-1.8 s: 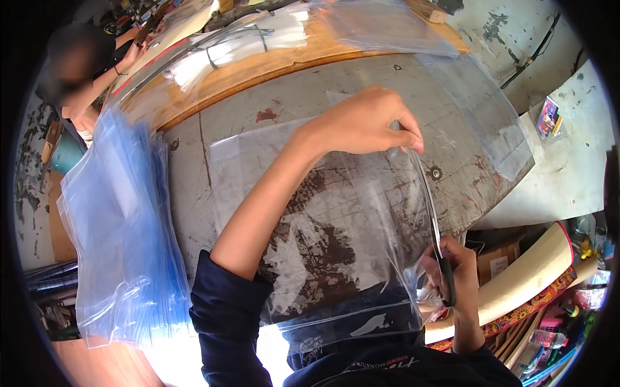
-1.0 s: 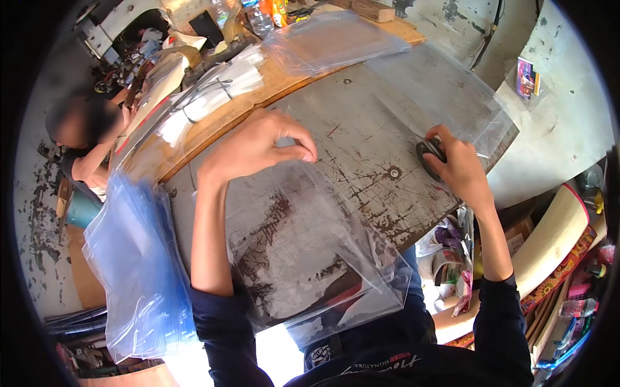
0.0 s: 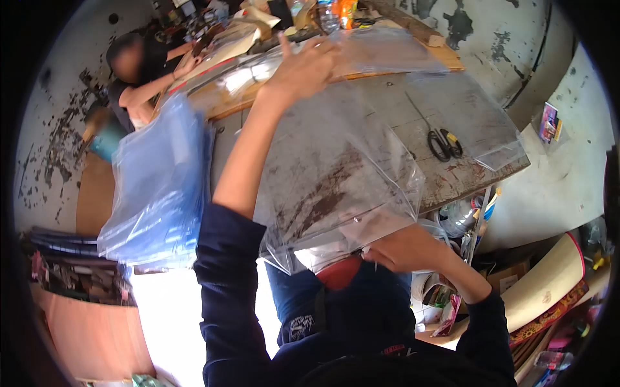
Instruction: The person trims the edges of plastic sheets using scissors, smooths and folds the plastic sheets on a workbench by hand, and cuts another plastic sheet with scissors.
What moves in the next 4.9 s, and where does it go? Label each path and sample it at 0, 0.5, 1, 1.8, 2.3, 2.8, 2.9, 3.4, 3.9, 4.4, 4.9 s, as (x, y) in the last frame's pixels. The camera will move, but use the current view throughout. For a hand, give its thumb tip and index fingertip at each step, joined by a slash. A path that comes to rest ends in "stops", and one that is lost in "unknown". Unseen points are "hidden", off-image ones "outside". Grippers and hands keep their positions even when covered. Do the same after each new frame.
clear plastic sheet: (334, 174) (322, 172) (311, 174) (315, 175) (319, 170) (319, 202) (314, 209) (319, 214) (129, 164) (157, 180) (157, 180)
left hand: (328, 77)/(340, 65) (300, 249)/(285, 200) (307, 263)/(287, 217) (303, 257)/(283, 224) (295, 270)/(282, 253) (261, 271)/(255, 265) (255, 275)/(251, 266) (238, 262)/(245, 259) (74, 223)/(69, 205) (87, 247)/(78, 217) (295, 175)/(313, 151)
right hand: (369, 257)/(352, 230) (309, 274)/(293, 238) (353, 198)/(362, 156) (362, 183)/(390, 144) (297, 248)/(270, 205) (304, 126)/(302, 107) (335, 129)/(338, 106) (377, 272)/(376, 267) (160, 138)/(172, 137) (205, 139)/(214, 119) (367, 65)/(368, 61)

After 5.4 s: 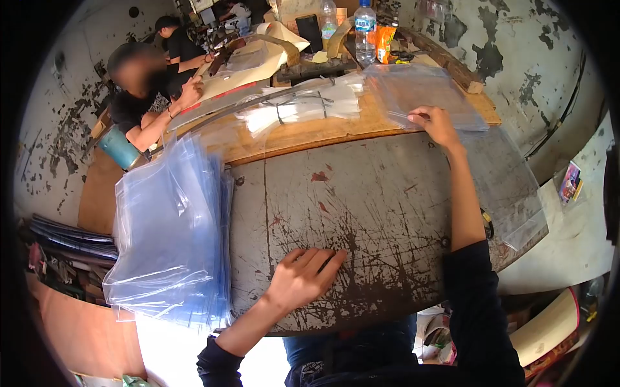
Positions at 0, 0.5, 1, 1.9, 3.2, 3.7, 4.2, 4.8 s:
clear plastic sheet: (424, 97) (423, 96) (423, 81) (353, 243) (318, 234) (311, 235) (307, 239) (355, 257)
left hand: (332, 265)/(343, 253) (333, 268)/(340, 258) (329, 267)/(334, 260) (300, 269)/(301, 248) (387, 319)/(383, 295) (387, 318)/(393, 291) (388, 317)/(392, 288) (373, 347)/(355, 320)
right hand: (409, 118)/(412, 115) (415, 107)/(416, 103) (450, 77)/(450, 71) (450, 239)/(438, 227) (400, 282)/(396, 263) (404, 280)/(399, 264) (400, 282)/(395, 266) (469, 292)/(468, 274)

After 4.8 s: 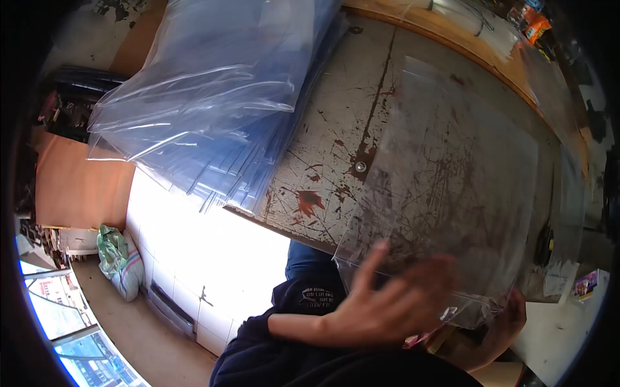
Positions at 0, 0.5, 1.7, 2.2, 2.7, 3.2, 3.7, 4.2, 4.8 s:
clear plastic sheet: (446, 193) (453, 202) (436, 159) (436, 158) (430, 157) (429, 157) (430, 150) (486, 208) (192, 0)
left hand: (431, 317)/(442, 276) (384, 287)/(399, 270) (466, 284)/(491, 268) (470, 277)/(472, 268) (467, 275)/(478, 264) (470, 273)/(481, 260) (466, 280)/(489, 280) (393, 254)/(433, 244) (78, 113)/(87, 74)
right hand: (505, 303)/(514, 286) (510, 305)/(516, 288) (494, 268)/(503, 249) (487, 268)/(498, 252) (488, 269)/(498, 255) (491, 265)/(498, 253) (493, 263)/(504, 239) (540, 288)/(546, 263) outside

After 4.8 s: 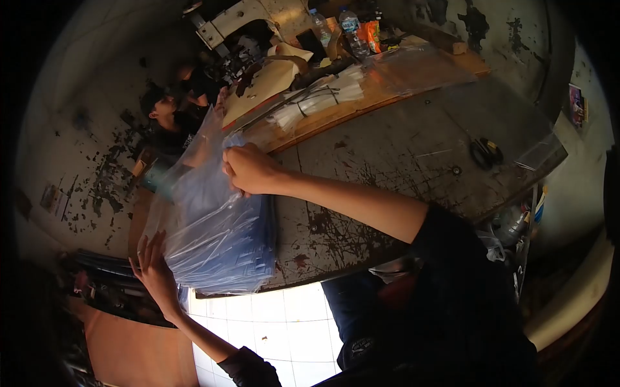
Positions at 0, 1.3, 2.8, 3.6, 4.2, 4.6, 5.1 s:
clear plastic sheet: (199, 193) (224, 202) hidden hidden hidden hidden hidden
clear plastic sheet: (421, 70) (405, 69) (396, 134) (383, 138) (392, 141) stops
left hand: (159, 255)/(158, 235) (389, 218)/(396, 196) (356, 186)/(337, 162) (358, 190)/(338, 159) (358, 188)/(356, 185) (360, 189)/(356, 184) (366, 202)/(369, 195)
right hand: (231, 168)/(234, 173) (403, 70)/(403, 70) (382, 161)/(357, 137) (371, 172)/(351, 147) (369, 172)/(364, 165) (371, 174)/(367, 169) (371, 161)/(370, 159)

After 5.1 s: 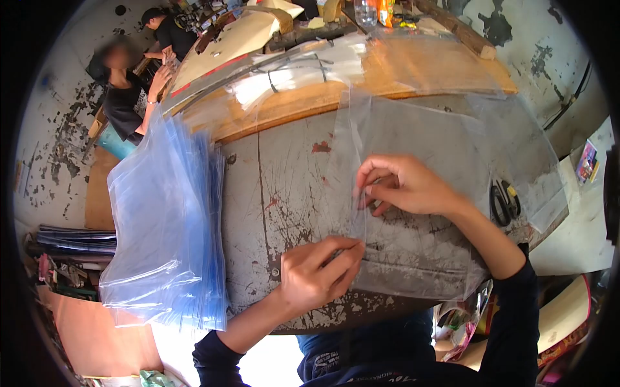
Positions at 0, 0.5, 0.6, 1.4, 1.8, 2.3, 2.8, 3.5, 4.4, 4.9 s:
clear plastic sheet: (415, 192) (413, 193) (412, 195) (408, 196) (407, 195) (336, 234) (336, 242) (372, 235) (368, 219) (375, 231)
left hand: (349, 253)/(356, 252) (356, 260)/(362, 258) (356, 260)/(362, 258) (365, 264)/(380, 234) (367, 266)/(383, 235) (384, 338)/(382, 314) (364, 326)/(341, 284) (385, 330)/(356, 280) (378, 315)/(356, 268) (381, 288)/(338, 245)
right hand: (366, 193)/(364, 188) (375, 190)/(377, 167) (376, 189)/(376, 167) (367, 179)/(372, 174) (368, 202)/(371, 178) (332, 281)/(319, 273) (364, 317)/(362, 288) (378, 324)/(377, 296) (386, 323)/(383, 298) (385, 322)/(389, 285)

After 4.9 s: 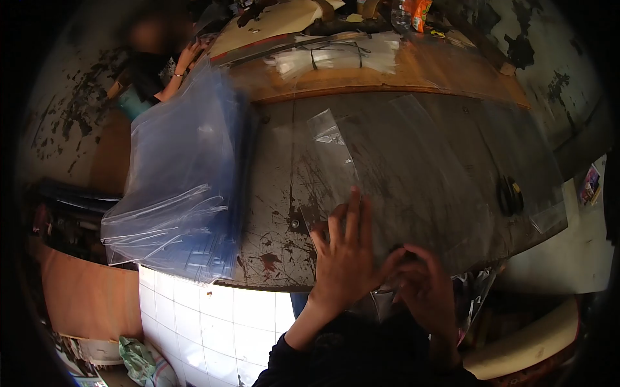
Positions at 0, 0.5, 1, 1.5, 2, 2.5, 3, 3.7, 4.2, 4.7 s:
black-handled scissors: (506, 181) (506, 181) (506, 181) (506, 181) (506, 181) (506, 181) (506, 186) (537, 193) (423, 315) (393, 302)
clear plastic sheet: (397, 193) (394, 205) (391, 202) (394, 195) (383, 194) (385, 203) (387, 204) (380, 207) (380, 212) (379, 214)
left hand: (397, 251)/(362, 202) (393, 272)/(365, 207) (390, 299)/(366, 211) (389, 300)/(365, 210) (391, 301)/(381, 240) (393, 311)/(375, 283) (389, 308)/(374, 289) (371, 304)/(368, 291) (376, 305)/(374, 294) (376, 302)/(379, 296)
right hand: (398, 287)/(405, 249) (404, 289)/(408, 268) (401, 295)/(408, 267) (399, 294)/(407, 266) (396, 292)/(401, 268) (511, 199)/(524, 192) (509, 189)/(518, 179) (529, 204)/(530, 186) (399, 356)/(411, 327) (377, 356)/(389, 333)

